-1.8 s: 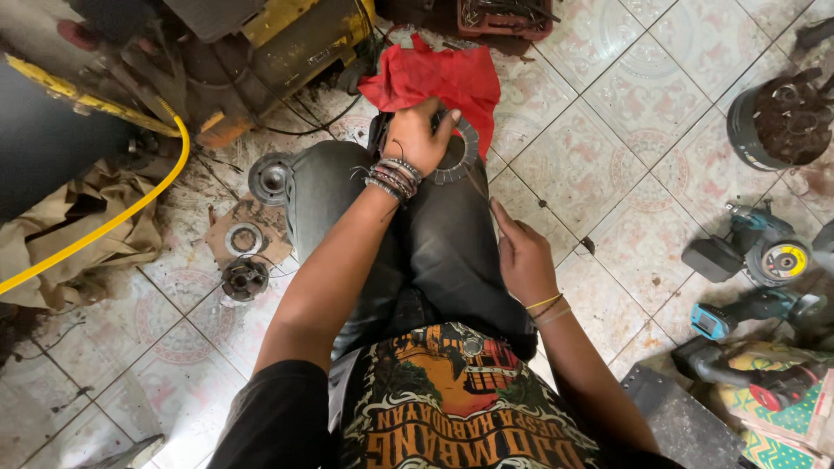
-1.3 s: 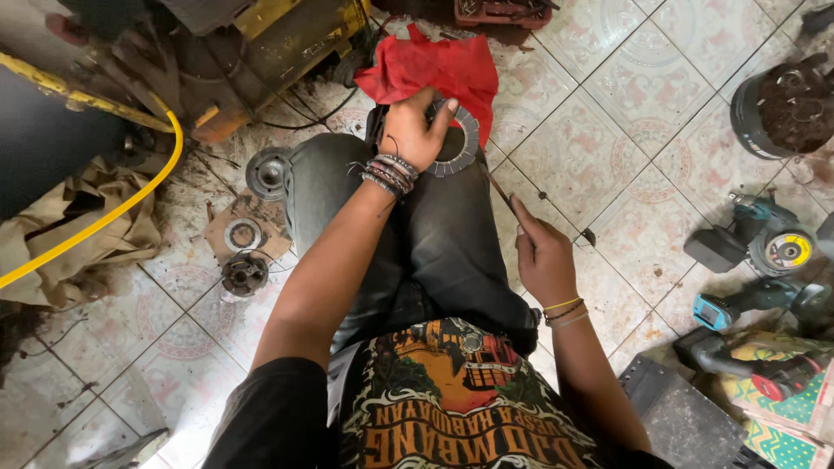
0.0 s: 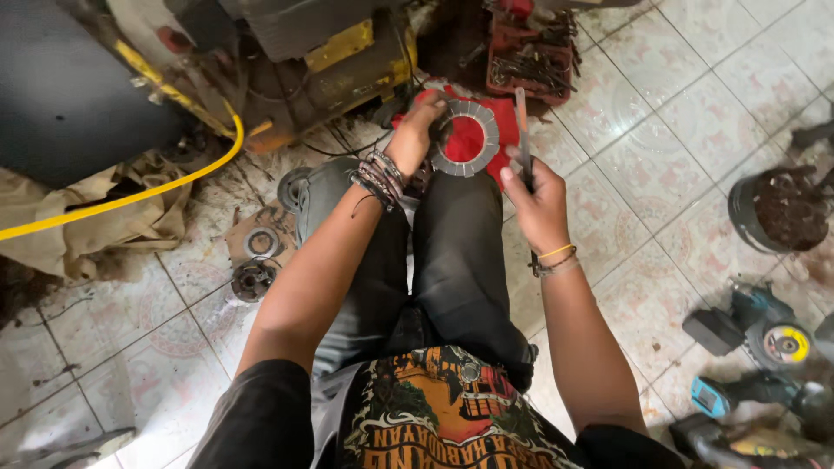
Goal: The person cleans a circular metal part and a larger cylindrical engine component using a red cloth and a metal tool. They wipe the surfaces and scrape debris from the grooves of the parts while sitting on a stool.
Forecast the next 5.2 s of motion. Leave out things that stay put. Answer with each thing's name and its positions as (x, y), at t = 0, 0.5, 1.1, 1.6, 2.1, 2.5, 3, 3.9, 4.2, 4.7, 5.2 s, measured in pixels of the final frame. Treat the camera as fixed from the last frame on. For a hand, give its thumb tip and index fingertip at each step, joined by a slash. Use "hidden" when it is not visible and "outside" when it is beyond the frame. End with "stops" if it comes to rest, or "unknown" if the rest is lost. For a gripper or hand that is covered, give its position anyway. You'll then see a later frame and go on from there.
dark grooved clutch plate ring: (463, 138) (411, 105) (461, 158) (437, 140) (362, 120) (366, 110) (383, 95) (427, 73) (409, 77) (409, 78) (400, 74)
hacksaw blade: (526, 169) (475, 106) (504, 167) (526, 188) (481, 212) (524, 162) (520, 163) (475, 82) (454, 84) (454, 94) (478, 73)
left hand: (455, 97)/(465, 105) (384, 109)/(385, 108) (338, 125)/(362, 114) (422, 150)/(424, 155) (354, 130)/(359, 127) (359, 115)/(336, 129) (372, 105)/(384, 97) (396, 96)/(391, 60) (367, 82)/(387, 84) (393, 86)/(397, 90) (380, 84)/(389, 89)
right hand: (508, 177)/(510, 161) (454, 117)/(464, 134) (486, 169)/(500, 180) (519, 176)/(499, 189) (462, 209)/(487, 229) (471, 161)/(499, 176) (471, 161)/(502, 184) (464, 84)/(471, 96) (445, 88)/(446, 97) (447, 98)/(449, 101) (472, 72)/(472, 84)

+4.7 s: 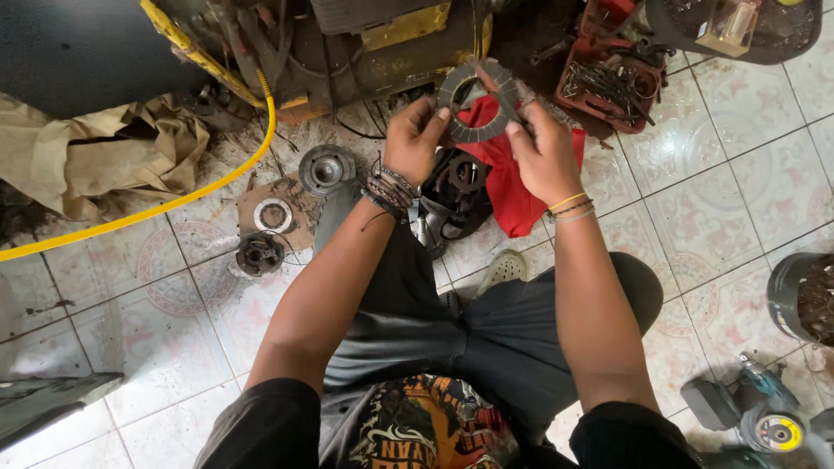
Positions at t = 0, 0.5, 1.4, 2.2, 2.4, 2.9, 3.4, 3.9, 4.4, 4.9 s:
dark grooved clutch plate ring: (476, 102) (468, 101) (483, 35) outside outside outside (497, 12) (444, 94) (433, 130) (481, 89)
hacksaw blade: (523, 130) (560, 115) (539, 85) outside outside outside (555, 20) (535, 52) (508, 134) (513, 120)
left hand: (456, 111)/(459, 115) (442, 107)/(451, 114) (457, 64)/(462, 64) outside outside outside (475, 21)/(465, 57) (407, 60)/(430, 96) (408, 80)/(419, 119) (468, 101)/(460, 119)
right hand: (514, 134)/(515, 136) (553, 113)/(548, 125) (549, 70)/(546, 53) outside outside outside outside/(550, 22) (528, 53)/(528, 70) (488, 120)/(491, 126) (507, 102)/(496, 121)

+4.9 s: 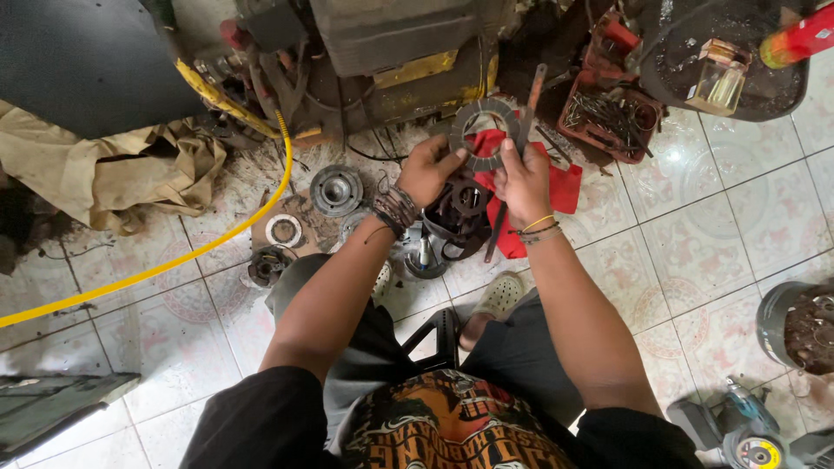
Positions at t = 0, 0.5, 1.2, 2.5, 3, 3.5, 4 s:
dark grooved clutch plate ring: (485, 134) (458, 138) (470, 146) (468, 154) (477, 147) stops
hacksaw blade: (515, 163) (534, 133) (512, 142) (537, 140) (522, 148) (525, 146) (526, 154)
left hand: (471, 148)/(463, 163) (440, 149)/(428, 162) (447, 156)/(443, 165) (451, 158)/(445, 167) (451, 149)/(449, 152) (449, 147)/(448, 149) (440, 138)/(447, 123)
right hand: (510, 147)/(498, 163) (532, 137)/(529, 129) (500, 148)/(497, 147) (522, 141)/(529, 118) (508, 151)/(509, 163) (513, 144)/(512, 153) (506, 155)/(511, 143)

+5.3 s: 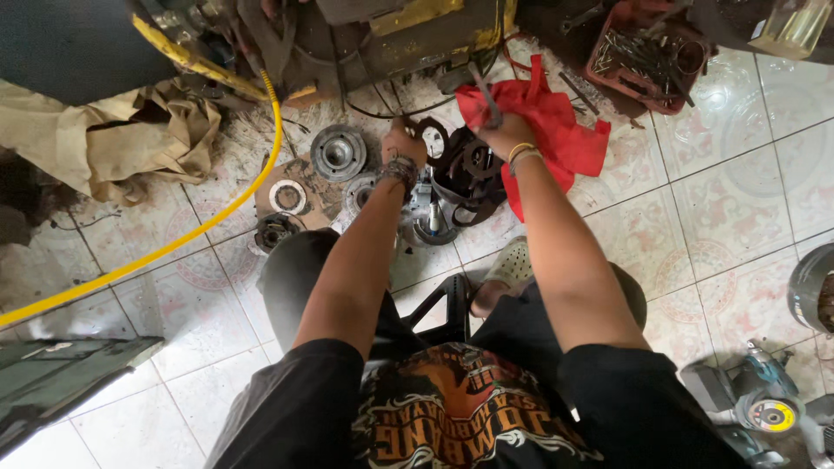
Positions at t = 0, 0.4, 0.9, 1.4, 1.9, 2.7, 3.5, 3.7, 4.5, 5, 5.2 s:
dark grooved clutch plate ring: (427, 139) (435, 172) (449, 173) (453, 168) stops
hacksaw blade: (498, 120) (472, 163) (481, 159) (514, 162) (538, 154) (533, 183) (513, 167) (511, 168) (429, 195) (420, 229) (424, 230)
left hand: (423, 129)/(415, 124) (426, 174)/(414, 171) (428, 172)/(420, 176) (446, 167)/(445, 179) (465, 143)/(469, 128) (446, 144)/(452, 144) (420, 120)/(429, 123) (419, 123)/(427, 124) (341, 179)/(355, 189) (346, 187)/(349, 190) (351, 190)/(350, 195)
right hand: (464, 135)/(474, 139) (454, 176)/(467, 168) (463, 172)/(479, 169) (505, 144)/(500, 155) (523, 140)/(527, 151) (516, 158)/(511, 160) (505, 153)/(505, 161) (504, 155)/(504, 160) (399, 181)/(407, 201) (390, 188)/(393, 207) (396, 186)/(396, 206)

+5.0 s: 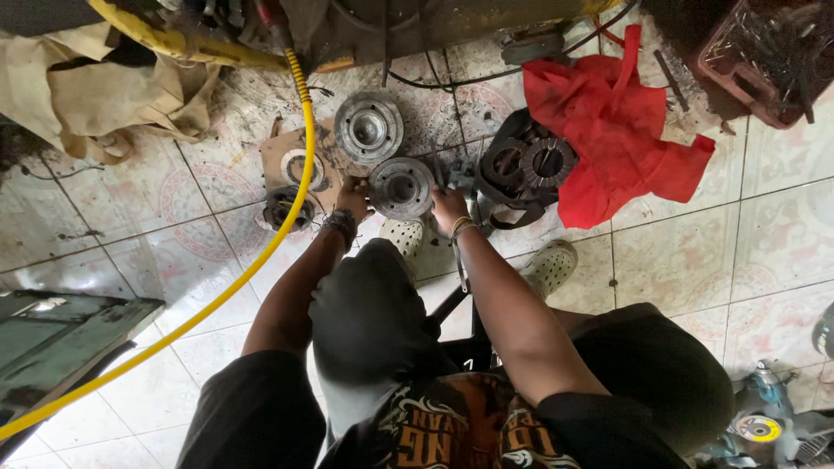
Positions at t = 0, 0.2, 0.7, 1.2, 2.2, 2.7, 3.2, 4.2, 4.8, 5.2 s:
hacksaw blade: (455, 234) (460, 237) (482, 227) (575, 216) (615, 237) (596, 214) (593, 220) (605, 233) (599, 245) (531, 270)
round finned cylinder head: (401, 189) (408, 192) (436, 188) (491, 203) (512, 224) (524, 226) (529, 229) (486, 189) (475, 181) (467, 170)
left hand: (373, 173)/(376, 174) (380, 180)/(377, 183) (434, 175)/(427, 158) (479, 207)/(495, 149) (527, 276)/(522, 192) (529, 281)/(537, 197) (538, 290)/(525, 190) (399, 198)/(454, 166) (390, 196)/(439, 160) (384, 193)/(431, 152)
right hand: (427, 185)/(426, 202) (434, 184)/(430, 203) (470, 190)/(459, 223) (556, 202)/(546, 219) (606, 237)/(593, 236) (588, 213)/(581, 221) (584, 220)/(580, 229) (598, 242)/(592, 236) (588, 240)/(584, 236) (520, 269)/(513, 261)

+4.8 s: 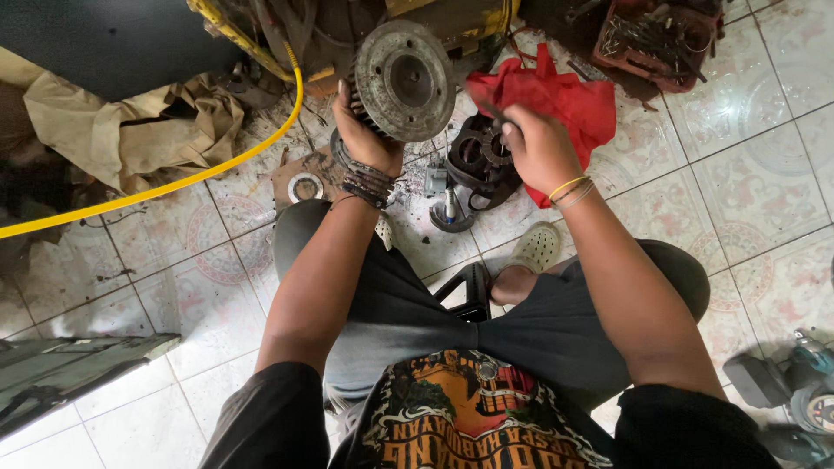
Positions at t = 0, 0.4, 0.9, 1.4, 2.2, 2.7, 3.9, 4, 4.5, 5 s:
hacksaw blade: (519, 135) (477, 179) (469, 195) (488, 159) (498, 165) (530, 111) (543, 118) (542, 118) (555, 107) (561, 110)
round finned cylinder head: (403, 81) (397, 77) (398, 78) (409, 82) (434, 98) (451, 120) (466, 177) (465, 179) (463, 154) (458, 145)
left hand: (340, 86)/(374, 67) (337, 87)/(369, 66) (344, 93)/(369, 76) (356, 88)/(385, 70) (386, 80)/(415, 87) (411, 95)/(440, 96) (452, 131)/(460, 146) (454, 136)/(467, 148) (432, 106)/(442, 127) (424, 104)/(443, 123)
right hand: (508, 133)/(505, 133) (467, 178)/(462, 177) (456, 188)/(452, 193) (469, 160)/(469, 160) (473, 167)/(463, 165) (512, 125)/(511, 132) (504, 150)/(507, 148) (511, 135)/(517, 141) (516, 128)/(525, 139) (523, 113)/(528, 127)

